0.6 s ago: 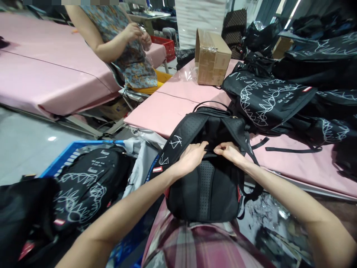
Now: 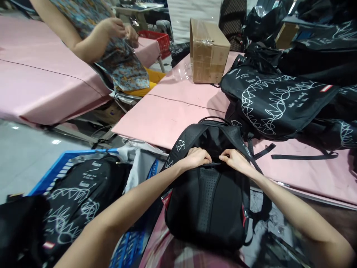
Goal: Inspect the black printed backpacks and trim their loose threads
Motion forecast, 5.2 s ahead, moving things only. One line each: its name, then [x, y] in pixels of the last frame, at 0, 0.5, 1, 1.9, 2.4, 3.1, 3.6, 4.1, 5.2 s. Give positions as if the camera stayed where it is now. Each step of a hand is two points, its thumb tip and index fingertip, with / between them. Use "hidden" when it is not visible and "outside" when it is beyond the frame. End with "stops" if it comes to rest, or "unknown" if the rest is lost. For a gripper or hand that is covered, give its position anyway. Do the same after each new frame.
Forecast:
left hand: [209, 161]/[211, 163] [204, 156]/[204, 160] [201, 156]/[201, 160] [205, 154]/[205, 156] [203, 153]/[205, 156] [202, 151]/[204, 154] unknown
right hand: [220, 157]/[221, 158] [218, 158]/[218, 161] [207, 157]/[210, 159] [213, 153]/[214, 155] [211, 156]/[213, 159] [212, 156]/[213, 159] [214, 148]/[215, 151] [214, 151]/[215, 151] [213, 160]/[214, 162]

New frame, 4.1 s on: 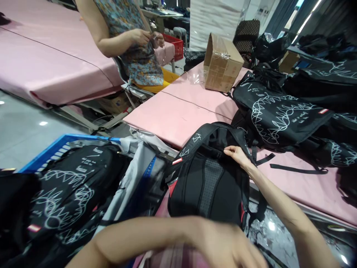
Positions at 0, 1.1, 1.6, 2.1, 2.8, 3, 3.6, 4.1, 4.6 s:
black backpack with white print: [209, 175] [210, 175] [204, 143] [198, 146] [212, 152] [218, 157] [217, 159] [207, 161] [207, 160]
small black thread snips: hidden hidden [239, 150] [224, 204] [240, 212] [198, 218] [250, 206] [260, 194] [217, 189]
right hand: [224, 151]/[223, 151] [221, 159]/[221, 162] [242, 155]/[239, 146] [216, 201]/[216, 199] [235, 208]/[234, 204] [207, 217]/[202, 209] [245, 202]/[243, 201] [250, 187]/[248, 182] [216, 186]/[216, 178]

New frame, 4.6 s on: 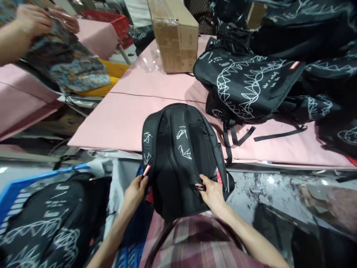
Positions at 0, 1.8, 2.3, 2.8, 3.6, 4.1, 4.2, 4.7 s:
black backpack with white print: [181, 160] outside [42, 237] stops
black backpack with white print: [245, 82] [245, 82] [242, 85] [232, 108] [189, 168] [175, 170] [176, 172] [178, 175]
small black thread snips: [200, 187] hidden hidden hidden [237, 197] [205, 168] [199, 164] [216, 205]
left hand: [144, 179]/[144, 182] outside unknown
right hand: [198, 185]/[197, 176] [219, 153]/[222, 148] [279, 110]/[280, 104] [229, 144]/[227, 132] [232, 191]/[231, 180] [213, 165]/[205, 154] [206, 156]/[199, 149] [216, 198]/[209, 200]

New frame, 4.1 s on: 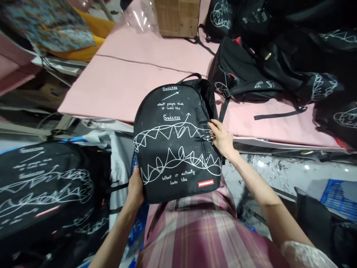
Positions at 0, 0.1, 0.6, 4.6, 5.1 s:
black backpack with white print: [177, 141] [178, 143] [181, 144] [182, 145] [183, 149]
small black thread snips: [209, 136] [204, 134] [217, 170] [241, 121] [241, 121]
left hand: [137, 165]/[141, 161] [143, 164]/[136, 156] [159, 155]/[149, 143] [149, 95]/[151, 93] [144, 104]/[146, 100]
right hand: [216, 135]/[209, 125] [210, 127]/[203, 120] [218, 164]/[210, 166] unknown

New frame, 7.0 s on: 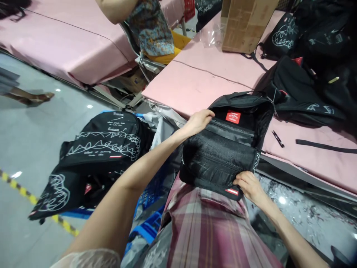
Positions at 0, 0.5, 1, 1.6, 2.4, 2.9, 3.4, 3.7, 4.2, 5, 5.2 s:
black backpack with white print: [224, 145] [226, 147] [226, 149] [241, 172] [251, 170] [243, 168] [240, 160] [246, 157] [245, 162] [247, 165] [245, 164]
small black thread snips: [278, 139] [278, 139] [279, 144] [313, 173] hidden hidden hidden hidden [290, 187] [299, 182] [299, 185]
left hand: [209, 119]/[214, 121] [216, 130]/[211, 131] [214, 137]/[210, 140] [237, 151]/[229, 155] [234, 144]/[239, 146] [229, 144]/[234, 148] [265, 115]/[271, 114] [264, 122]/[270, 118] [257, 165]/[261, 165] [243, 147]/[243, 144] [230, 140]/[226, 134]
right hand: [238, 186]/[231, 186] [271, 145]/[275, 142] [278, 144]/[281, 142] [298, 164]/[289, 161] [268, 159]/[264, 158] [262, 160]/[256, 154] [256, 154]/[250, 149] [269, 155]/[262, 146] [286, 185]/[282, 180] [292, 179]/[287, 179] [292, 178]/[288, 177]

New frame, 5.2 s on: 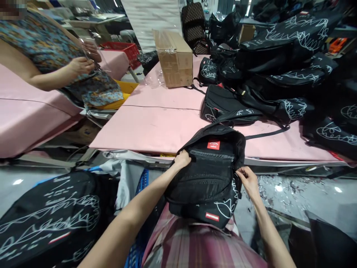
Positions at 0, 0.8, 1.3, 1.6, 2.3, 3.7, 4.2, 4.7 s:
black backpack with white print: [205, 175] [207, 178] [213, 178] [212, 178] [206, 179] [206, 178] stops
small black thread snips: [244, 173] hidden hidden [252, 166] [245, 175] [256, 181] [258, 164] [260, 149]
left hand: [189, 158]/[186, 154] [193, 163]/[192, 160] [194, 168]/[196, 161] [195, 168]/[196, 162] [195, 147]/[198, 143] unknown
right hand: [237, 170]/[237, 171] [221, 163]/[222, 163] [220, 161]/[221, 161] [240, 168]/[240, 167] [242, 174]/[241, 173] [248, 178]/[246, 180] [242, 160]/[239, 158] [250, 150]/[246, 151]

